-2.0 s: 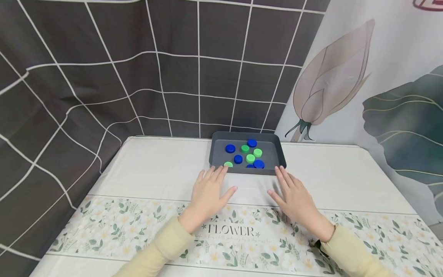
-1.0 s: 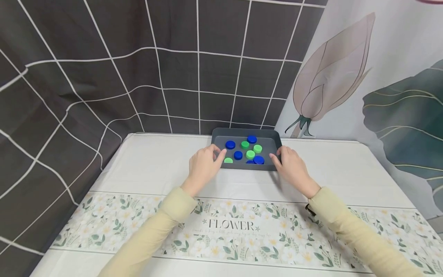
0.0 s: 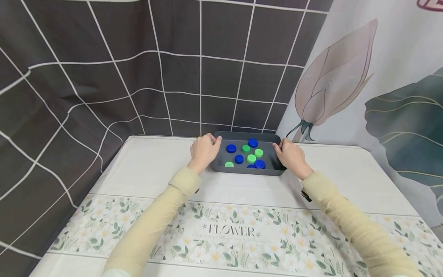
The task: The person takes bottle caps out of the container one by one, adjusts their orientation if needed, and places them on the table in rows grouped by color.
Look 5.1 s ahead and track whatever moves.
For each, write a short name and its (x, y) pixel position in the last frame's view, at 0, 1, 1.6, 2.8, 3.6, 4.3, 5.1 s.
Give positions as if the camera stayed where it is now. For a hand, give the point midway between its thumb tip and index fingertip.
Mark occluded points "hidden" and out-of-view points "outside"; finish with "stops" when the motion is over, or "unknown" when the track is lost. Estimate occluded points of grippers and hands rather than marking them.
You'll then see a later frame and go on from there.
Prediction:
dark gray tray: (248, 153) (248, 153) (248, 153) (248, 153) (247, 157) (247, 163) (248, 169)
left hand: (220, 140) (213, 147) (214, 150) (214, 152) (214, 157) (212, 164) (211, 170)
right hand: (282, 147) (287, 145) (286, 147) (286, 147) (286, 150) (287, 155) (289, 162)

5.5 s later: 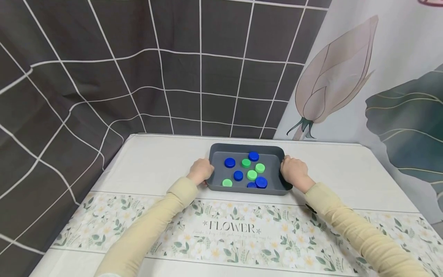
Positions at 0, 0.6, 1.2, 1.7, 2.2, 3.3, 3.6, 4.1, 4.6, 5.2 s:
right hand: (290, 163) (291, 165) (291, 165) (290, 164) (290, 166) (279, 152) (274, 155) (268, 161) (264, 167) (261, 171)

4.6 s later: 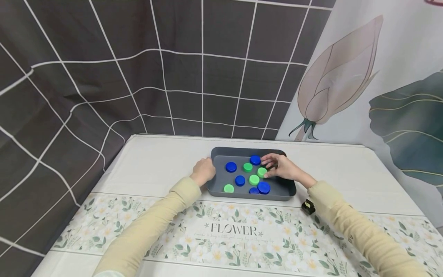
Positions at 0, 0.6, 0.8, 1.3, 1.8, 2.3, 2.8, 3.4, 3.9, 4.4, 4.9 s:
light green bottle cap: (262, 172) (262, 171) (262, 172) (262, 171) (261, 172) (261, 171) (260, 173) (255, 177) (245, 184) (235, 192) (228, 198)
right hand: (266, 168) (264, 173) (264, 173) (264, 174) (263, 174) (263, 173) (262, 175) (256, 179) (247, 187) (237, 196) (230, 202)

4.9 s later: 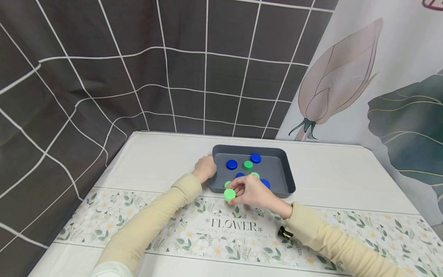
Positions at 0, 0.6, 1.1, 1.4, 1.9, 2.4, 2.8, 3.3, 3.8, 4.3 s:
light green bottle cap: (229, 195) (226, 204) (224, 206) stops
right hand: (230, 198) (226, 208) (224, 210) (224, 211) (224, 211) (223, 211) (223, 211) (225, 206) (230, 195) (233, 185)

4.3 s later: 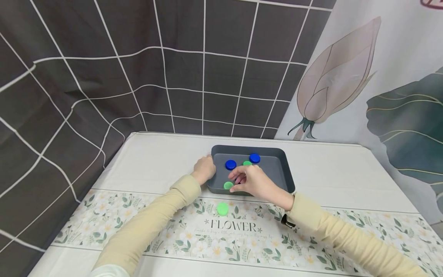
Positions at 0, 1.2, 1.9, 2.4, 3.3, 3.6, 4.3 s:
right hand: (232, 186) (236, 172) (240, 175) (241, 178) (241, 180) (241, 179) (241, 176)

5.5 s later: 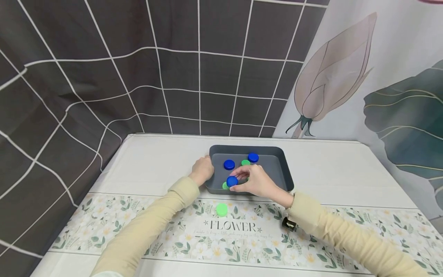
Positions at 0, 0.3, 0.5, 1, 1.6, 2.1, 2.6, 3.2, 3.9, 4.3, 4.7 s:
small blue bottle cap: (232, 182) (230, 186) (228, 191) (224, 205) (222, 218) (221, 224) (220, 227) stops
right hand: (233, 184) (231, 189) (229, 193) (225, 209) (223, 222) (221, 228) (222, 231) (222, 233) (222, 233) (221, 230) (223, 222)

